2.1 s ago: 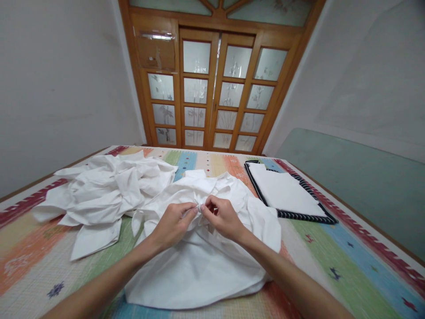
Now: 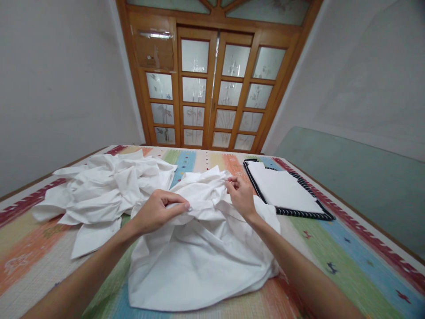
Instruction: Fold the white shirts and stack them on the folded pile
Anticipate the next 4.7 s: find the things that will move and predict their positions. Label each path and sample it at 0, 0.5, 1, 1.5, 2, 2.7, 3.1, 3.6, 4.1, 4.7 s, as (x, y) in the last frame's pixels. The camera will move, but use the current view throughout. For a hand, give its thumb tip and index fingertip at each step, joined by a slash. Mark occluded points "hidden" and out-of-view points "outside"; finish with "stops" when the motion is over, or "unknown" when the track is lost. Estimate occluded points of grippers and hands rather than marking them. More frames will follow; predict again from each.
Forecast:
crumpled white shirt: (201, 241) (200, 245) (198, 244) (199, 249) (198, 251) (198, 252) stops
left hand: (190, 206)/(189, 212) (178, 194)/(178, 200) (174, 196)/(176, 197) (202, 213)/(200, 214) (199, 209)/(200, 219) (200, 212)/(197, 225) (200, 209)/(203, 219) (203, 210)/(206, 218) (202, 212)/(201, 221) (200, 212)/(202, 218)
right hand: (225, 183)/(226, 184) (202, 206)/(209, 210) (212, 194)/(215, 203) (201, 205)/(206, 214) (202, 203)/(207, 212) (203, 205)/(208, 214) (203, 204)/(208, 211) (201, 205)/(206, 210) (199, 205)/(204, 212) (199, 206)/(203, 213)

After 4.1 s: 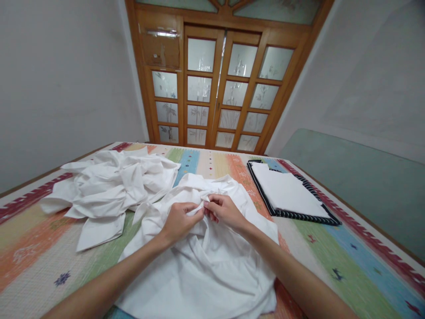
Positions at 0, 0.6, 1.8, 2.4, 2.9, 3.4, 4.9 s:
crumpled white shirt: (202, 252) (201, 252) (202, 250) (195, 234) (189, 242) stops
left hand: (205, 210)/(204, 220) (203, 210)/(205, 217) (204, 216)/(203, 223) (182, 186)/(178, 190) (182, 210)/(194, 208) (199, 217)/(195, 220) (203, 220)/(205, 232)
right hand: (203, 203)/(207, 211) (202, 205)/(206, 211) (202, 207)/(210, 212) (234, 178)/(234, 189) (196, 216)/(204, 221) (205, 212)/(206, 218) (201, 219)/(204, 221)

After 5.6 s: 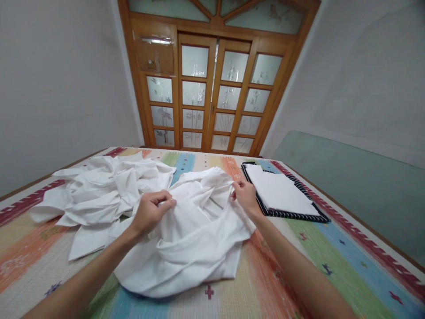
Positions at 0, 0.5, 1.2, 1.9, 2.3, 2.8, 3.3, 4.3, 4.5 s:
crumpled white shirt: (191, 230) (189, 238) (167, 219) (89, 194) (86, 188) (81, 193) stops
pale lilac-white shirt: (278, 191) (278, 191) (278, 191) (278, 191) (278, 191) (281, 192) (254, 206) (207, 238) (204, 239)
left hand: (174, 200)/(169, 210) (196, 236)/(190, 190) (157, 196)/(162, 183) (114, 178)/(105, 167) (124, 182)/(120, 171) (181, 229)/(188, 225) (186, 228)/(191, 218) (196, 204)/(195, 204) (191, 201)/(191, 202)

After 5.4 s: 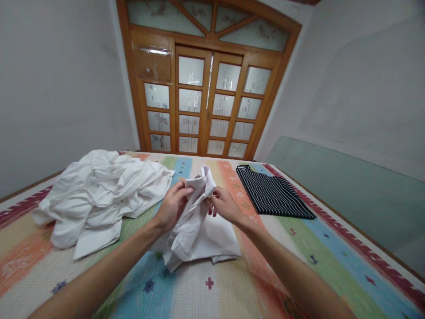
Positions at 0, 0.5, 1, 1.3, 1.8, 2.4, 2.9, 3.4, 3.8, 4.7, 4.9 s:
pale lilac-white shirt: (199, 224) (192, 184) (196, 195) (201, 194) (202, 196) (203, 197) (196, 194) (202, 209) (205, 212) stops
right hand: (203, 193)/(206, 199) (260, 156)/(256, 161) unknown

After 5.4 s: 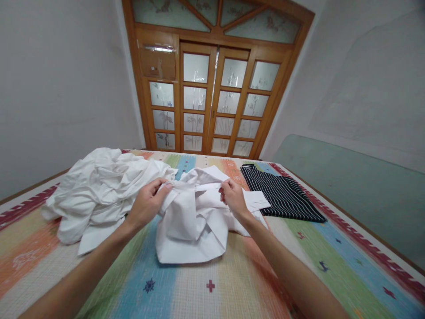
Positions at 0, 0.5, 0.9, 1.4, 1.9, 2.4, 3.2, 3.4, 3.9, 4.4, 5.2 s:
pale lilac-white shirt: (203, 213) (205, 214) (205, 213) (206, 216) (204, 216) (206, 216) (204, 225) (205, 226) (205, 229) stops
left hand: (174, 187)/(174, 190) (190, 207)/(189, 201) (194, 213)/(196, 207) (193, 212)/(194, 211) (194, 209)/(198, 212) (197, 215)/(202, 219) (174, 189)/(178, 193) (178, 199)/(177, 209) (193, 212)/(187, 223) (196, 212)/(194, 217) (196, 213)/(197, 222)
right hand: (221, 185)/(221, 190) (214, 186)/(216, 192) (215, 183)/(216, 192) (194, 210)/(200, 220) (195, 207)/(199, 211) (203, 206)/(205, 209) (195, 207)/(200, 213) (196, 209)/(199, 208) (194, 211)/(199, 221) (198, 205)/(202, 213) (197, 210)/(205, 216)

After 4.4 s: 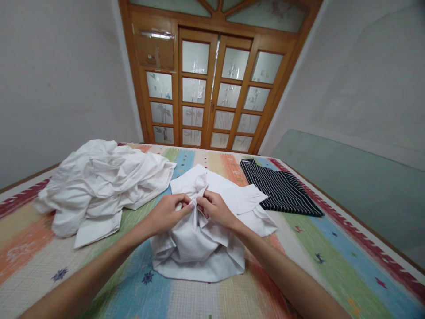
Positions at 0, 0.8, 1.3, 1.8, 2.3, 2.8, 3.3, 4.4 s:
pale lilac-white shirt: (206, 223) (206, 223) (206, 224) (212, 196) (209, 209) (207, 212) (205, 216) (207, 204)
left hand: (195, 206)/(193, 211) (195, 207)/(196, 216) (196, 214)/(199, 222) (172, 178)/(175, 178) (171, 182)/(172, 185) (196, 210)/(197, 212) (195, 204)/(202, 208) (171, 177)/(174, 175)
right hand: (197, 199)/(202, 206) (196, 204)/(205, 210) (203, 198)/(206, 202) (243, 165)/(243, 173) (208, 204)/(203, 204) (197, 202)/(204, 213) (197, 198)/(201, 206) (237, 167)/(240, 175)

